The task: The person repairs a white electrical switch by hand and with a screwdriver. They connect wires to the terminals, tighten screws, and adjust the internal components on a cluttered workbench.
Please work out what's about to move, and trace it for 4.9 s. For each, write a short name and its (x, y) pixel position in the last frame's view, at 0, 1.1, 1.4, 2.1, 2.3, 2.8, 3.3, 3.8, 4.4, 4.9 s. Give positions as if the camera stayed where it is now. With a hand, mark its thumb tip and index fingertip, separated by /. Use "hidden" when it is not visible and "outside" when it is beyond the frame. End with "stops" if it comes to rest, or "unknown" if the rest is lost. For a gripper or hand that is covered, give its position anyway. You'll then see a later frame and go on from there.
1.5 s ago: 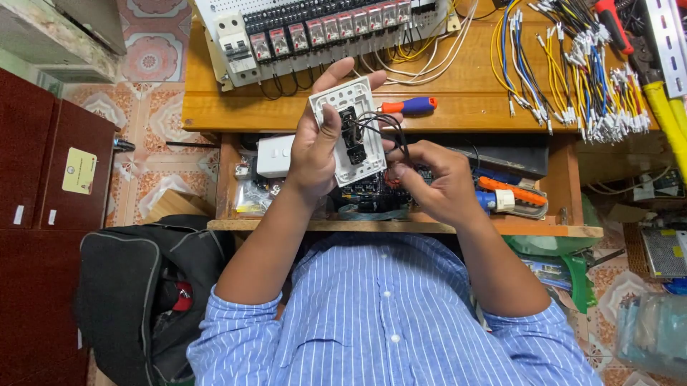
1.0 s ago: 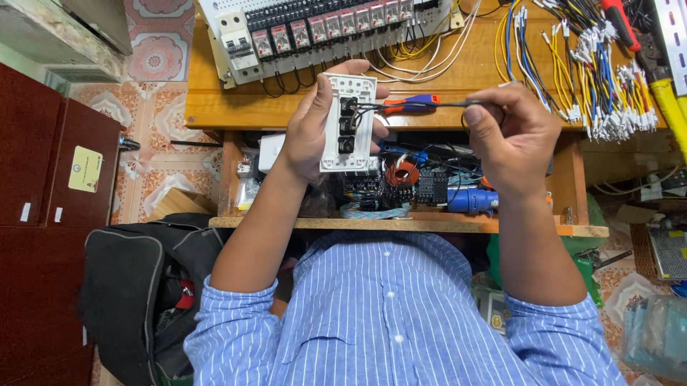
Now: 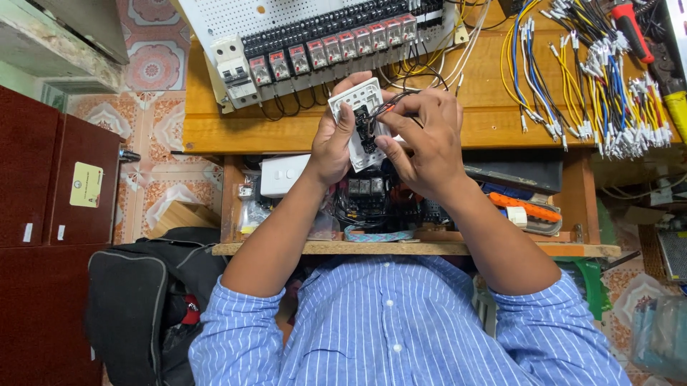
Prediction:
white switch plate with black wires: (363, 124) (367, 135) (371, 134) (361, 136) (365, 139) (366, 143) (364, 141) (361, 140) (347, 132) (362, 131)
left hand: (347, 105)/(370, 77) (352, 106)/(376, 83) (362, 107)/(386, 91) (361, 116)/(368, 71) (359, 111)/(377, 74) (370, 110)/(385, 86) (369, 108)/(371, 86) (368, 104)/(378, 94) (336, 94)/(362, 91) (363, 111)/(368, 70)
right hand: (380, 136)/(382, 118) (395, 131)/(393, 116) (405, 129)/(408, 124) (418, 115)/(411, 112) (416, 116)/(394, 124) (390, 139)/(388, 139) (390, 143)/(392, 142) (388, 151)/(384, 151) (391, 141)/(389, 138) (408, 127)/(410, 119)

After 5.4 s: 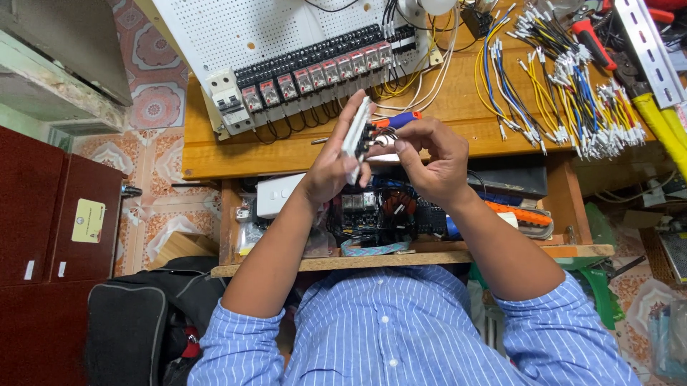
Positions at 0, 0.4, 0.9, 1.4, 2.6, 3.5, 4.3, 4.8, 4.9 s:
white switch plate with black wires: (359, 139) (365, 134) (368, 138) (366, 132) (329, 111) (362, 133) stops
orange and purple screwdriver: (384, 123) (384, 123) (384, 123) (384, 123) (384, 123) (432, 83) (387, 150) (396, 207) (403, 210)
left hand: (360, 163)/(358, 91) (333, 120)/(363, 101) (339, 123)/(366, 104) (338, 125)/(344, 92) (290, 120)/(312, 109) (342, 117)/(347, 103) (366, 142)/(361, 140) (370, 190)/(360, 187) (375, 192)/(362, 190)
right hand: (398, 138)/(399, 131) (388, 144)/(379, 139) (385, 141)/(391, 130) (384, 144)/(396, 126) (424, 149)/(429, 125) (434, 95)/(442, 84) (390, 151)/(388, 138) (410, 217)/(400, 197) (415, 226)/(404, 199)

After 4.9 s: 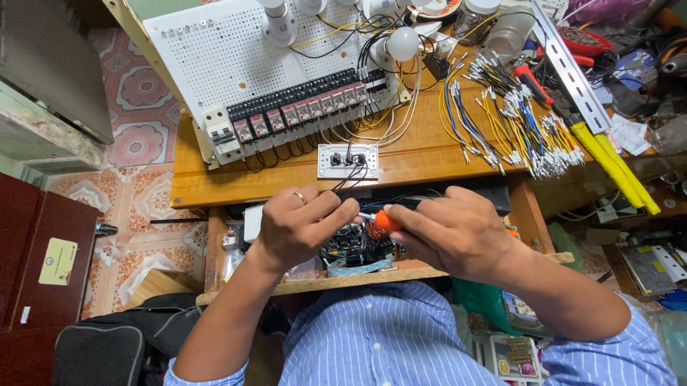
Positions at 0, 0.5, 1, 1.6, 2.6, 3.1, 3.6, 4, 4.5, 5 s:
orange and purple screwdriver: (384, 221) (416, 157) stops
blue and black screwdriver handle: hidden hidden hidden hidden (471, 207) (363, 228) (355, 253) (361, 273) (354, 275) (352, 278)
long metal screwdriver shaft: hidden hidden hidden hidden (547, 213) (432, 205) (399, 180) (444, 191) (382, 267) (377, 269)
left hand: (359, 208)/(347, 208) (329, 197)/(324, 174) (267, 261)/(265, 254) (263, 297)/(265, 279) (281, 292)/(287, 282) (372, 255)/(358, 204) (360, 254)/(366, 236) (372, 275)/(380, 257) (362, 281)/(370, 260) (365, 283)/(370, 263)
right hand: (396, 236)/(384, 212) (424, 169)/(423, 152) (455, 164)/(456, 160) (446, 215)/(456, 223) (592, 217)/(588, 215) (479, 203)/(472, 190) (407, 161)/(407, 147) (487, 133)/(478, 133) (394, 278)/(375, 254) (391, 272)/(375, 259)

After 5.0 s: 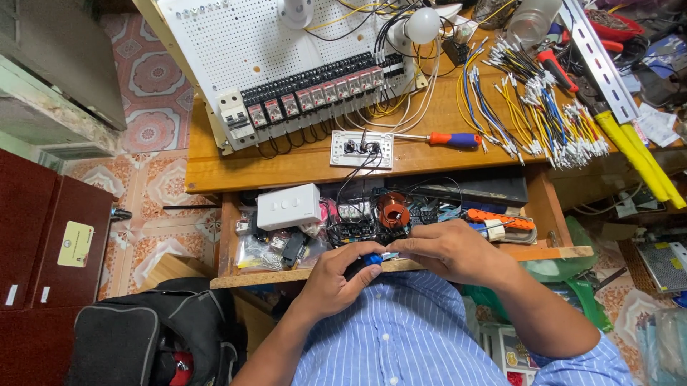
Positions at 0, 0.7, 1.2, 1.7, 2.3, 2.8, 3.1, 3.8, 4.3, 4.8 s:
white switch plate with black wires: (362, 149) (362, 149) (362, 149) (362, 149) (362, 149) (362, 149) (361, 151) (350, 147) (338, 129) (344, 132)
blue and black screwdriver handle: (365, 263) (367, 263) (370, 267) (370, 276) (360, 244) (394, 156) (457, 107) (461, 113) (463, 114) (450, 118)
long metal screwdriver shaft: (391, 255) (392, 255) (463, 211) (454, 223) (384, 222) (295, 106) (450, 38) (410, 63) (411, 65) (377, 62)
left hand: (379, 268)/(384, 248) (380, 268)/(385, 249) (379, 272)/(384, 261) (381, 280)/(386, 240) (366, 246)/(378, 230) (391, 159)/(369, 141) (335, 169)/(345, 128) (357, 167)/(341, 132) (336, 146)/(319, 117) (339, 141)/(314, 104)
right hand: (404, 258)/(389, 244) (403, 254)/(390, 244) (392, 259)/(396, 256) (386, 273)/(389, 269) (384, 213)/(381, 206) (383, 168)/(380, 122) (460, 106)/(444, 99) (470, 112)/(462, 97) (474, 116)/(467, 103) (461, 117)/(450, 103)

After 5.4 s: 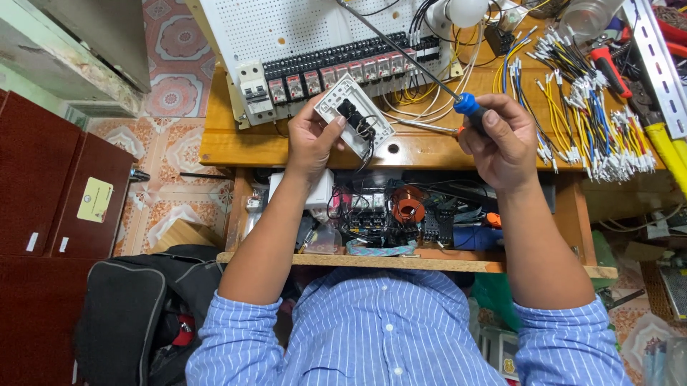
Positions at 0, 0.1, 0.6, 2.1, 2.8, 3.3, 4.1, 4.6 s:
white switch plate with black wires: (355, 116) (352, 115) (341, 120) stops
blue and black screwdriver handle: (476, 114) (473, 114) (488, 118) (513, 110) (506, 110) (503, 107) (510, 109) (519, 109)
long metal screwdriver shaft: (395, 47) (396, 49) (399, 69) (411, 112) (410, 115) (407, 114) (406, 114) (413, 111)
left hand: (346, 120)/(337, 92) (342, 117)/(334, 92) (327, 107)/(332, 106) (328, 107)/(330, 100) (328, 112)/(332, 103) (326, 112)/(332, 105) (322, 106)/(330, 101) (322, 105)/(327, 100)
right hand: (488, 114)/(478, 99) (487, 113)/(477, 99) (500, 112)/(492, 110) (511, 89)/(521, 108) (508, 88)/(513, 88) (514, 87)/(509, 91) (513, 104)/(523, 95) (526, 99)/(534, 98)

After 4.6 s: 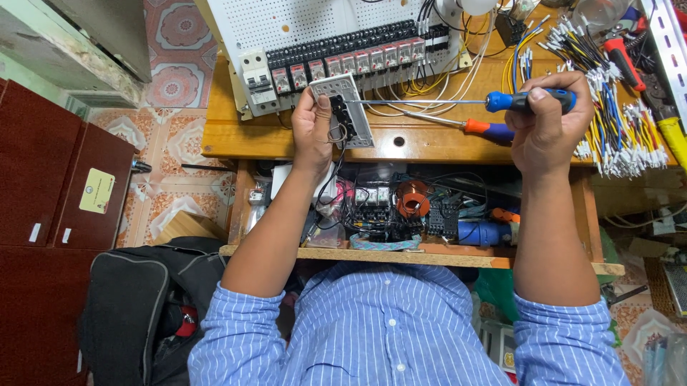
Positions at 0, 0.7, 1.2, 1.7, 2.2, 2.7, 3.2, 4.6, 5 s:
white switch plate with black wires: (342, 112) (339, 111) (340, 110) (340, 112) (341, 114) (339, 112) (339, 115) (331, 129) (337, 135)
blue and black screwdriver handle: (529, 101) (524, 101) (524, 101) (526, 100) (521, 98) (514, 104) (513, 99) (515, 176) (502, 209)
long metal screwdriver shaft: (419, 102) (417, 104) (416, 105) (416, 106) (415, 106) (411, 109) (411, 108) (397, 142) (398, 158)
left hand: (325, 95)/(330, 90) (326, 98)/(329, 95) (325, 97)/(329, 92) (328, 99)/(332, 98) (327, 104)/(332, 98) (326, 102)/(329, 96) (326, 104)/(330, 97) (320, 107)/(316, 73) (334, 117)/(336, 93)
right hand: (536, 90)/(545, 89) (527, 88)/(536, 93) (528, 87)/(537, 92) (531, 87)/(539, 89) (537, 74)/(533, 80) (529, 81)/(526, 76) (527, 87)/(530, 79) (500, 182)/(509, 163) (488, 220)/(484, 187)

